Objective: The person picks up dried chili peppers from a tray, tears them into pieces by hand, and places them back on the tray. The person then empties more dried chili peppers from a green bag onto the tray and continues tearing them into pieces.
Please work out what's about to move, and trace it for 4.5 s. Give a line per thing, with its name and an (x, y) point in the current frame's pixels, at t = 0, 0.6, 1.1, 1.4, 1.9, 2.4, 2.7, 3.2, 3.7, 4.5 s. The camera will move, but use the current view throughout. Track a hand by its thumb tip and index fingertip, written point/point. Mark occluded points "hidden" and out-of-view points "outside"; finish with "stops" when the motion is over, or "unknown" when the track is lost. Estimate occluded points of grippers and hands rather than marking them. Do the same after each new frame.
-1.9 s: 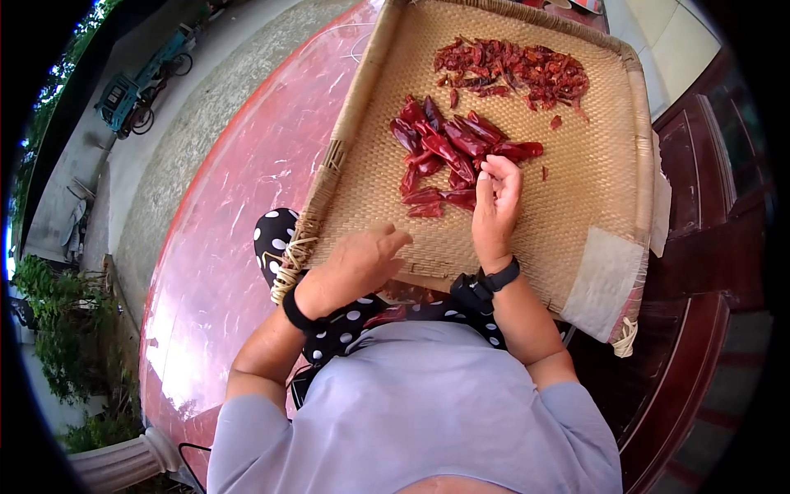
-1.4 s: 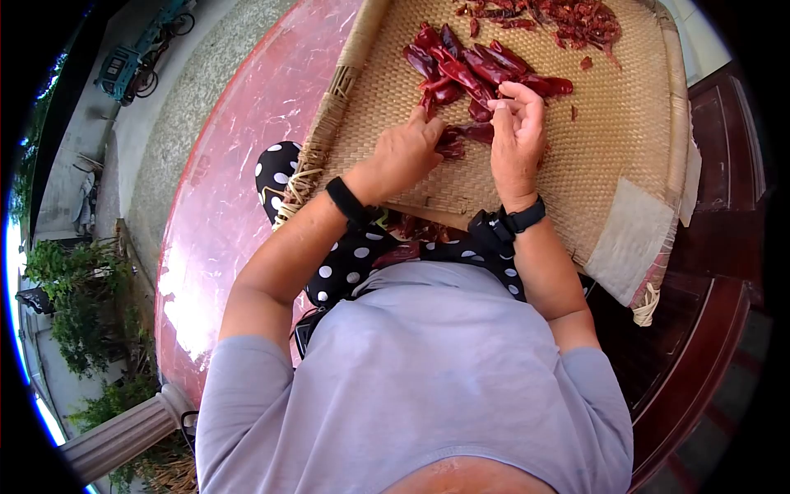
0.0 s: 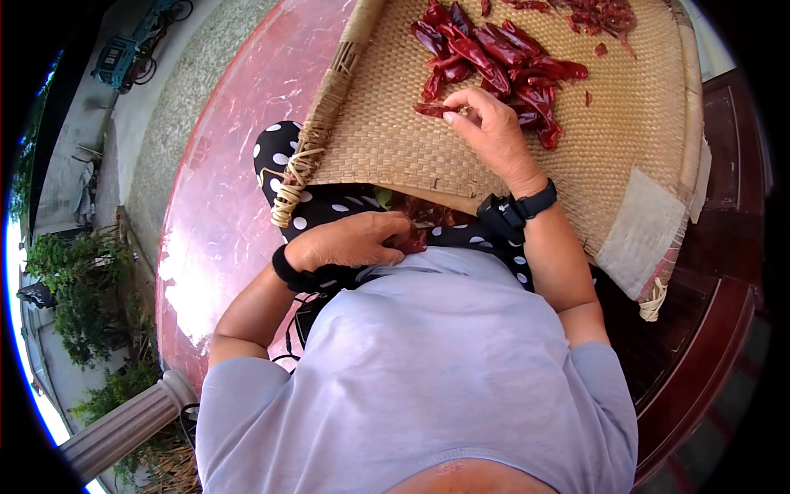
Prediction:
slender dried red chili: (433, 110) (434, 110) (426, 122) (425, 163) hidden hidden hidden hidden hidden hidden
smooth dark red chili: hidden hidden (517, 116) (517, 116) (517, 116) (517, 116) (517, 116) (509, 121) (422, 174) (391, 227)
left hand: (399, 257)/(403, 245) (402, 220)/(414, 208) (405, 182)/(386, 158) (404, 163)/(405, 160) (403, 232)/(415, 220) (427, 219)/(439, 209) (461, 175)/(478, 153) (468, 139)/(472, 119) (396, 182)/(397, 177) (380, 227)/(385, 219)
right hand: (449, 116)/(452, 105) (449, 115)/(450, 104) (439, 128)/(435, 116) (437, 148)/(426, 144) (447, 130)/(430, 129) (504, 88)/(486, 83) (596, 91)/(595, 78) (573, 89)/(556, 75) (457, 125)/(446, 101) (432, 176)/(417, 167)

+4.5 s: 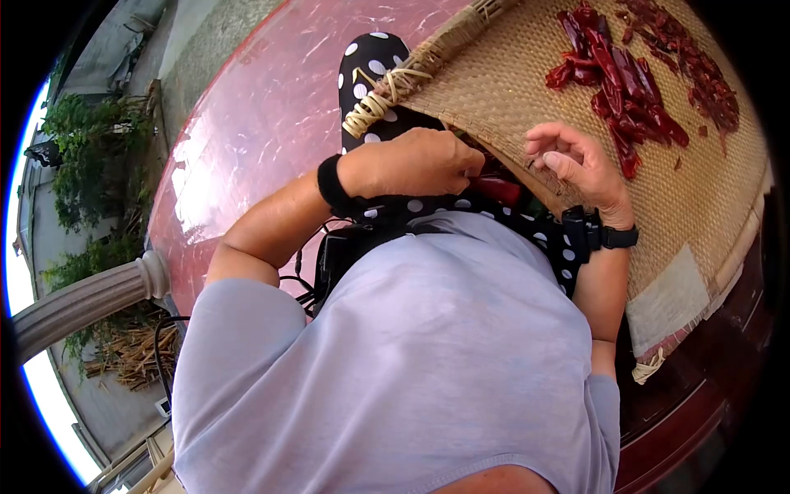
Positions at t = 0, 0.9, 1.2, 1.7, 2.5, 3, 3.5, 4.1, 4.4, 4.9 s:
bright red dried chili: hidden hidden (627, 121) (549, 167) hidden hidden hidden hidden hidden hidden
wrinkled dried red chili: (625, 151) (625, 151) (625, 151) (625, 151) (604, 131) (593, 131) (567, 153) hidden hidden hidden
left hand: (463, 181)/(469, 175) (561, 158)/(572, 152) (584, 139)/(589, 114) (535, 169)/(521, 163) (492, 188)/(505, 180) (504, 194)/(526, 163) (544, 151)/(534, 134) (493, 184)/(494, 170) (485, 196)/(484, 178) (484, 210)/(522, 197)
right hand: (543, 158)/(529, 141) (619, 113)/(621, 104) (650, 113)/(655, 106) (655, 123)/(656, 116) (600, 150)/(610, 123) (591, 136)/(590, 121) (574, 144)/(572, 124) (560, 148)/(554, 131) (561, 141)/(555, 126) (609, 111)/(603, 101)

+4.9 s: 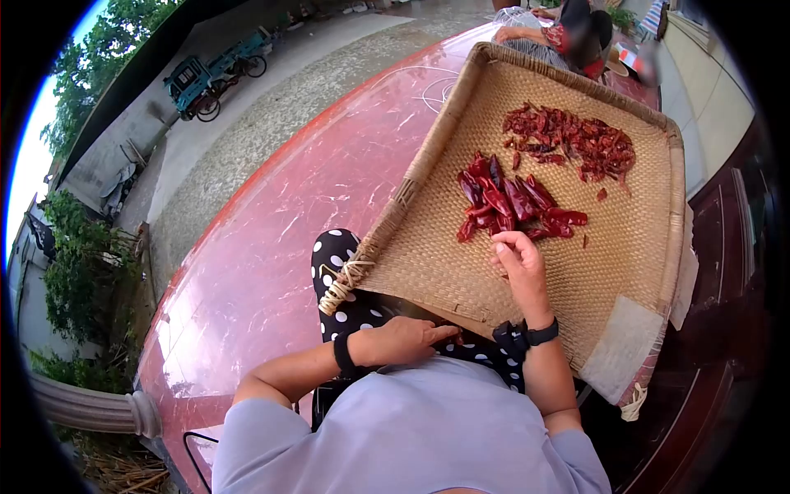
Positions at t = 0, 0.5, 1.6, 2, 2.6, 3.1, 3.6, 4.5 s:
dark red dried chili: hidden hidden (473, 268) (436, 328) hidden hidden hidden hidden
narrow dried red chili: (468, 228) hidden (469, 236) (459, 240) (460, 252) (470, 247) (441, 344) hidden
plump dried red chili: hidden hidden hidden (529, 238) (529, 238) (529, 238) (529, 238) (502, 244)
left hand: (429, 349)/(455, 332) (474, 239)/(492, 220) (467, 207)/(468, 209) (449, 214)/(449, 222) (452, 236)/(453, 238) (455, 240)/(456, 237) (459, 253)/(465, 223) (466, 250)/(468, 229)
right hand: (497, 245)/(493, 239) (515, 243)/(523, 224) (490, 261)/(492, 249) (442, 332)/(436, 322) (479, 254)/(491, 232) (471, 264)/(474, 247) (443, 340)/(442, 325) (497, 254)/(499, 231)

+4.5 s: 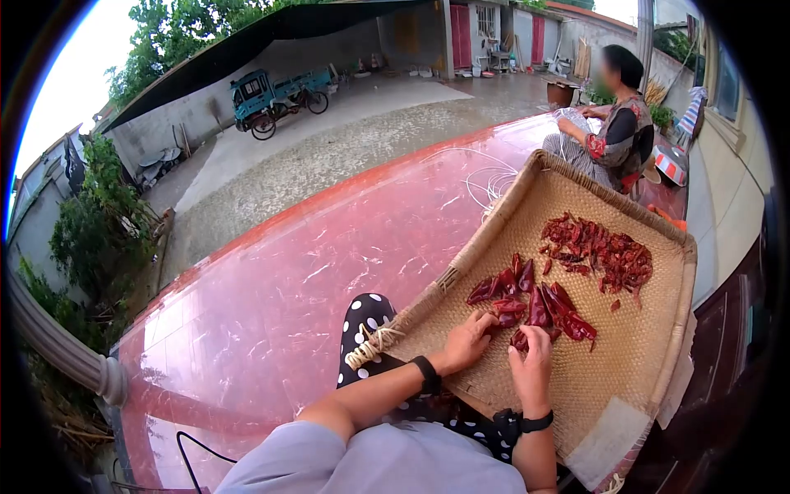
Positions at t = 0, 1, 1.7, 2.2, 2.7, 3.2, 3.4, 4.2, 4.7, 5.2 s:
plump dried red chili: (522, 340) (532, 337) (465, 396) hidden hidden hidden hidden hidden hidden hidden
small dried red chili: (531, 366) (531, 366) (531, 366) (532, 363) (533, 360) (463, 395) (450, 401) hidden hidden hidden
short red chili piece: (504, 320) (482, 322) (483, 329) (477, 366) hidden hidden hidden hidden hidden hidden
glossy dried red chili: hidden hidden (503, 318) (503, 318) (503, 318) (503, 318) (505, 320) (514, 325) (517, 338) (467, 386)
tapered bright red chili: (510, 305) (510, 305) (510, 305) (510, 305) (510, 305) (510, 305) (513, 306) (509, 319) (505, 329) (467, 298)
tapered dark red chili: hidden hidden hidden hidden hidden hidden hidden hidden (489, 353) (459, 322)
left hand: (488, 339)/(495, 321) (485, 332)/(485, 318) (480, 328)/(484, 322) (474, 364)/(478, 359) (463, 402)/(474, 394) (490, 328)/(501, 296) (505, 328)/(504, 298) (503, 333)/(510, 316) (510, 340)/(516, 342) (465, 306)/(471, 303)
right hand: (516, 348)/(523, 329) (534, 331)/(536, 324) (470, 383)/(470, 379) (506, 348)/(504, 351) (530, 355)/(539, 344) (455, 406)/(456, 397) (445, 409)/(444, 397) (513, 345)/(514, 338) (524, 340)/(522, 329) (472, 389)/(473, 379)

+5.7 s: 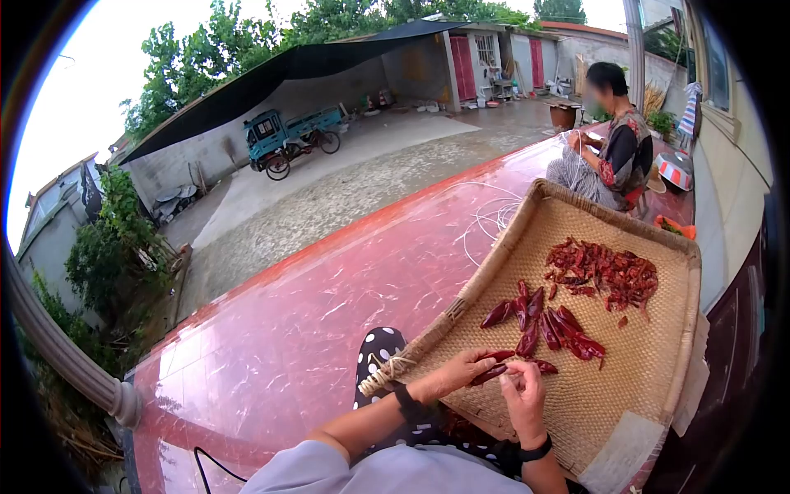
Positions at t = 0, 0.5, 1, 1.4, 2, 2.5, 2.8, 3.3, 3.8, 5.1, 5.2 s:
tapered bright red chili: (496, 356) (511, 366) (462, 430) hidden hidden hidden hidden hidden hidden hidden hidden
tapered dark red chili: (486, 374) (486, 381) (484, 359) (500, 377) (472, 426) hidden hidden hidden hidden hidden hidden
oval maroon dried chili: (496, 315) (496, 315) (496, 315) (496, 315) (496, 315) (501, 319) (504, 321) (497, 391) (481, 424) hidden hidden
curved dried red chili: (543, 367) (543, 367) (543, 367) (543, 367) (543, 367) (543, 367) (543, 367) (543, 367) (541, 366) (486, 425) hidden
broad pointed maroon chili: (527, 341) (527, 341) (527, 341) (527, 341) (527, 341) (527, 341) (527, 341) (527, 341) (527, 341) (477, 363) (475, 368)
left hand: (494, 360)/(503, 360) (496, 364)/(499, 365) (490, 357)/(491, 349) (496, 388)/(508, 374) (480, 348)/(481, 332) (493, 330)/(501, 304) (491, 334)/(494, 311) (481, 392)/(487, 384) (464, 429)/(472, 419) (479, 384)/(482, 359) (473, 389)/(480, 363)
right hand: (505, 376)/(508, 370) (526, 369)/(526, 368) (465, 422)/(471, 417) (519, 370)/(519, 365) (478, 412)/(480, 407) (463, 432)/(466, 426) (471, 438)/(465, 434) (494, 408)/(499, 405) (555, 360)/(544, 364) (477, 439)/(477, 429) (477, 429)/(478, 422)

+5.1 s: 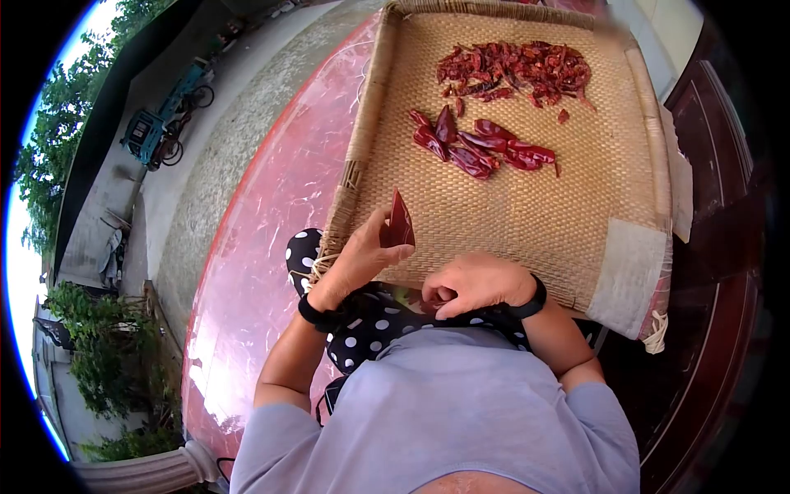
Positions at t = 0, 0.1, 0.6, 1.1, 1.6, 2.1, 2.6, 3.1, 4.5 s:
broad pointed maroon chili: (397, 225) (399, 231) (441, 248) (429, 310) (429, 309) (429, 309) hidden hidden hidden
small bunch of dried red chilies: (427, 135) (427, 135) (427, 135) (429, 136) (441, 137) (456, 182) (430, 222) (393, 205) (421, 296)
left hand: (412, 249)/(404, 217) (409, 257)/(403, 223) (433, 223)/(428, 219) (423, 150)/(433, 134) (427, 151)/(429, 131) (451, 207)/(445, 186) (437, 238)/(420, 226) (404, 226)/(396, 207) (410, 319)/(417, 306)
right hand: (440, 315)/(437, 301) (435, 304)/(435, 293) (452, 224)/(448, 219) (426, 313)/(424, 302) (420, 298)/(415, 290) (471, 197)/(478, 175) (447, 219)/(447, 199) (422, 311)/(411, 298) (450, 242)/(452, 237)

